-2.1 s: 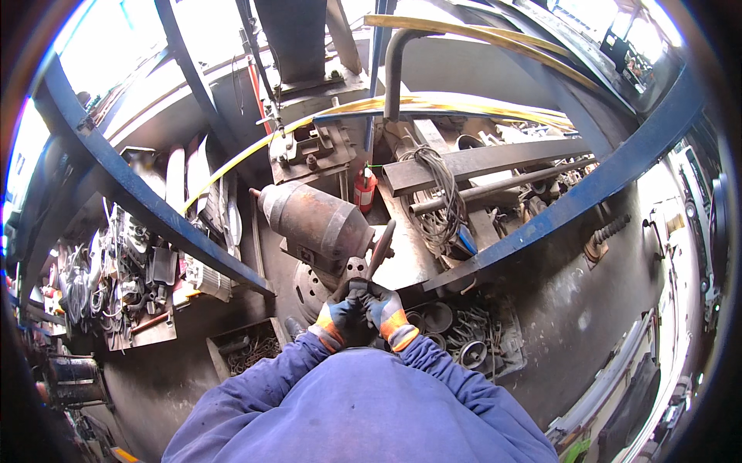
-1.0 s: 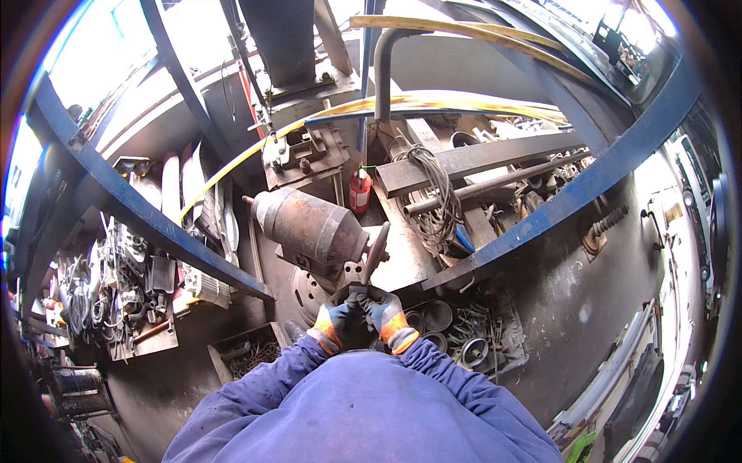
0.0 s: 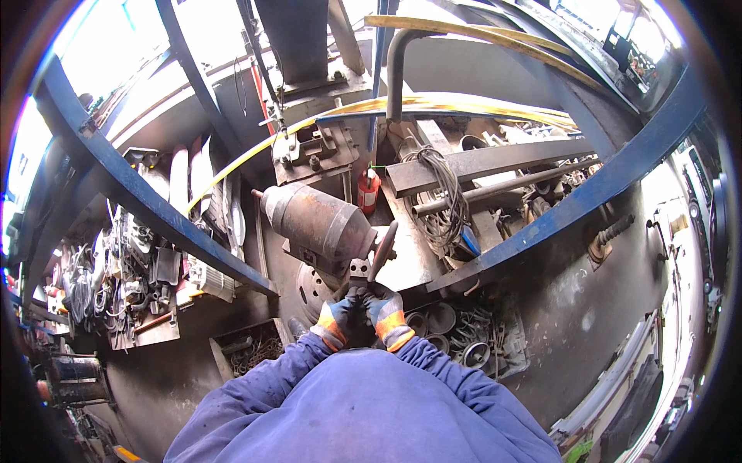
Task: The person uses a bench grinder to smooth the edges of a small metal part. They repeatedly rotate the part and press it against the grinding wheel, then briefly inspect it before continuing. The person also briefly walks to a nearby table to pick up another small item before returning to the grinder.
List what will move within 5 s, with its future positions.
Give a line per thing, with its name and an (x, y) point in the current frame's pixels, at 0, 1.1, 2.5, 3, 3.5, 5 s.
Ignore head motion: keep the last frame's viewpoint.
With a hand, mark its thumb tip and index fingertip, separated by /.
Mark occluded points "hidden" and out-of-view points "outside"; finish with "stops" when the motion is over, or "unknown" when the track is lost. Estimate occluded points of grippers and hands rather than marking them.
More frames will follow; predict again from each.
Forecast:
right hand: (359, 289)/(359, 285) (372, 294)/(373, 290) (370, 291)/(370, 287) (370, 294)/(369, 286) (375, 294)/(373, 289) (365, 299)/(359, 289)

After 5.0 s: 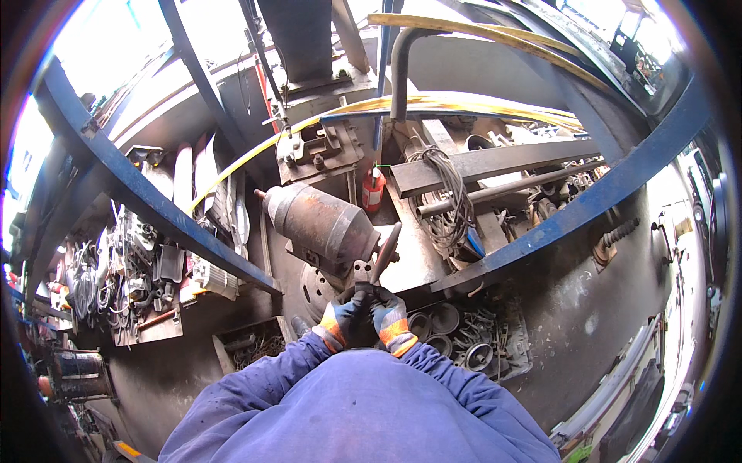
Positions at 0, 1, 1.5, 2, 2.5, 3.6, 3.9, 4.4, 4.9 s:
left hand: (363, 290)/(370, 288) (362, 290)/(368, 289) (380, 294)/(385, 293) (365, 288)/(373, 293) (380, 302)/(386, 299) (374, 294)/(378, 293) (374, 295)/(376, 294) (378, 298)/(382, 296) (371, 292)/(376, 291)
right hand: (368, 300)/(362, 290) (368, 297)/(363, 290) (380, 298)/(378, 292) (368, 294)/(364, 288) (383, 309)/(377, 298) (377, 293)/(373, 290) (378, 290)/(372, 291) (382, 294)/(377, 294) (377, 291)/(373, 288)

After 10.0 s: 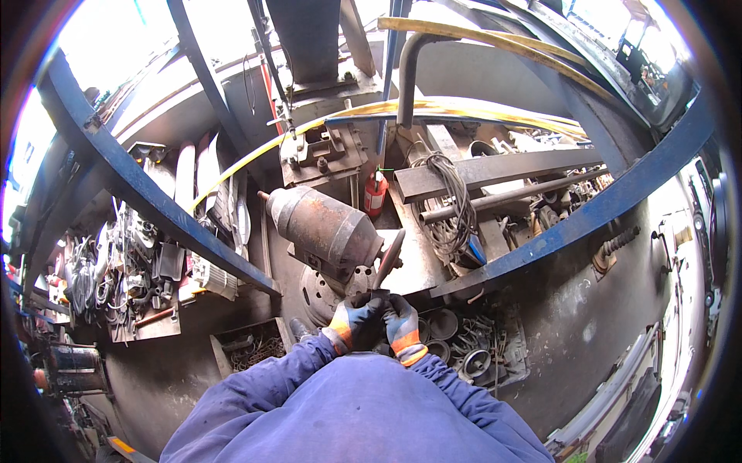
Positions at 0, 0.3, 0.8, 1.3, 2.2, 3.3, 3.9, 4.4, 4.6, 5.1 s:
small dark curved metal part: (374, 297) (367, 295) (374, 297) (378, 310) (373, 298) (389, 305) (366, 301) (369, 295) (374, 297) (385, 318)
left hand: (380, 299)/(384, 297) (367, 295)/(374, 298) (376, 304)/(382, 302) (385, 323)/(393, 309) (379, 303)/(381, 300) (386, 308)/(383, 312) (368, 306)/(374, 305) (369, 298)/(375, 297) (381, 302)/(388, 297) (386, 330)/(393, 310)
right hand: (381, 303)/(378, 298) (372, 300)/(370, 296) (379, 305)/(376, 299) (388, 321)/(383, 312) (382, 299)/(377, 303) (385, 305)/(379, 301) (374, 305)/(370, 303) (374, 297)/(372, 293) (385, 301)/(381, 296) (393, 333)/(392, 320)

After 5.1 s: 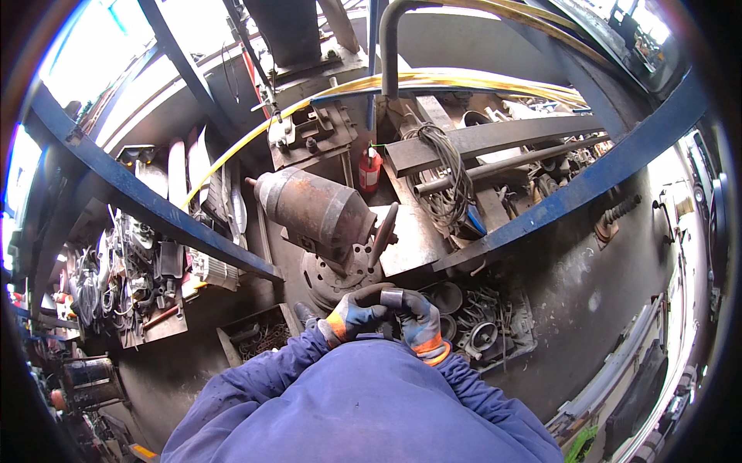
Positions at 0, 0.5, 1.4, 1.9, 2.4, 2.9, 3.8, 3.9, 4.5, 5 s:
small dark curved metal part: (384, 296) (367, 274) (369, 276) (376, 278) (379, 296) (386, 304) (376, 299) (377, 299) (372, 286) (364, 275)
left hand: (386, 309)/(393, 288) (361, 275)/(371, 281) (369, 278)/(380, 277) (376, 284)/(387, 280) (369, 288)/(380, 292) (383, 310)/(385, 299) (365, 302)/(373, 293) (364, 304)/(372, 291) (363, 285)/(365, 274) (354, 268)/(356, 265)
right hand: (393, 311)/(392, 298) (373, 275)/(371, 274) (380, 280)/(378, 273) (394, 288)/(384, 277) (397, 298)/(395, 287) (404, 298)/(403, 294) (391, 303)/(392, 299) (396, 303)/(395, 300) (381, 285)/(385, 279) (377, 278)/(382, 273)

